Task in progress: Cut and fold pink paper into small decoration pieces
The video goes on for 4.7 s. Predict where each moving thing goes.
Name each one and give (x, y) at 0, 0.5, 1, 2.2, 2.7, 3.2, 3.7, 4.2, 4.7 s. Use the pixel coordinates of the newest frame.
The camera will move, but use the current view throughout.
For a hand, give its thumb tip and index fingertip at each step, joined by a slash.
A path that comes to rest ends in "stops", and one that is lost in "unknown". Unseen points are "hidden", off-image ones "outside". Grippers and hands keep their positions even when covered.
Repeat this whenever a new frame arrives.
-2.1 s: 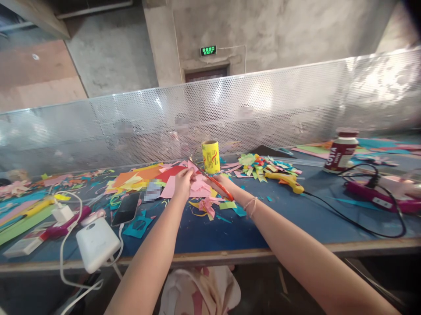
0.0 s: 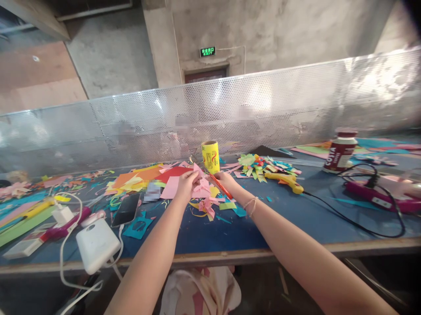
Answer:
left hand: (200, 172)/(198, 175) (198, 173)/(197, 172) (204, 176)/(202, 176) (204, 180)/(203, 177) (203, 176)/(201, 173) stops
right hand: (205, 177)/(213, 186) (221, 180)/(224, 180) (206, 178)/(209, 182) (210, 178)/(208, 175) (207, 175)/(207, 174) (209, 173)/(209, 171) (211, 178)/(209, 167) (209, 177)/(207, 172) (208, 176)/(208, 174)

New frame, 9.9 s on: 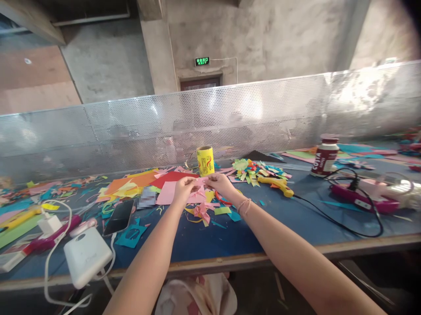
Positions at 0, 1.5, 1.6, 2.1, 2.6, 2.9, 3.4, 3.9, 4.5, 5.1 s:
right hand: (202, 182)/(206, 183) (202, 183)/(205, 186) (203, 183)/(205, 187) (207, 179)/(209, 185) (200, 186)/(197, 178) (200, 185)/(196, 181) (203, 182)/(204, 187) (201, 185)/(207, 188) (199, 184)/(208, 187) (204, 186)/(204, 183)

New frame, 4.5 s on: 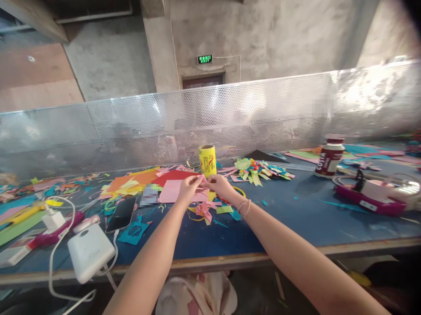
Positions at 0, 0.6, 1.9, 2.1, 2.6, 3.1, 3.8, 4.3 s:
left hand: (204, 177)/(203, 179) (200, 185)/(202, 180) (203, 181)/(201, 182) (202, 181)/(200, 182) (200, 175)/(198, 182) (201, 181)/(199, 182) stops
right hand: (201, 183)/(211, 186) (207, 185)/(207, 182) (206, 182)/(208, 184) (204, 183)/(205, 182) (202, 182)/(204, 181) (205, 184)/(206, 183) (209, 180)/(205, 178) (208, 178)/(207, 176)

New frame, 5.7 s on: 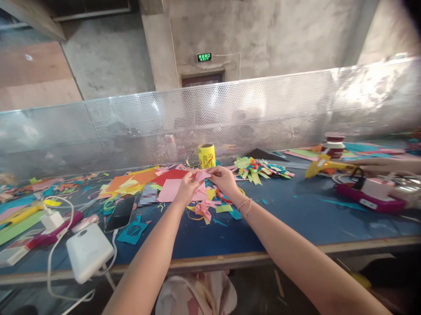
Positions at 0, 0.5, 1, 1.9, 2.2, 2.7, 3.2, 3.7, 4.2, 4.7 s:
right hand: (208, 176)/(209, 174) (209, 178)/(204, 177) (209, 178)/(203, 176) (207, 179)/(204, 177) (208, 180)/(204, 177) (209, 181)/(203, 179) (205, 183)/(203, 181) (205, 181)/(203, 179) (206, 179)/(204, 178) (205, 178)/(204, 174)

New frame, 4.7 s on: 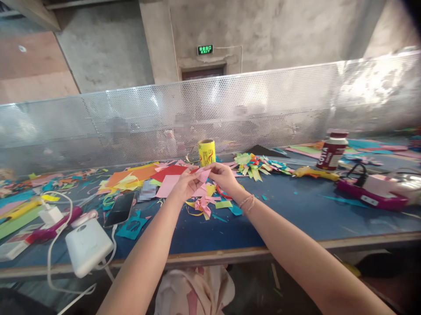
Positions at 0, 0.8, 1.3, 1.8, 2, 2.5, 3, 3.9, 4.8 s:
small pink paper piece: (204, 174) (209, 167) (206, 167) (207, 165) (206, 166) (207, 168) (207, 170) (205, 170) (208, 168)
left hand: (201, 173)/(197, 167) (204, 173)/(202, 167) (204, 171)/(205, 166) (206, 171)/(205, 166) (207, 171)/(204, 167) (206, 169)/(203, 169) (204, 170)/(204, 167) (208, 173)/(204, 166) (212, 178)/(211, 165)
right hand: (205, 173)/(204, 170) (210, 167)/(211, 163) (209, 168)/(212, 166) (208, 168)/(212, 166) (207, 168)/(211, 167) (206, 169)/(209, 164) (205, 169)/(205, 165) (207, 169)/(210, 162) (210, 170)/(213, 162)

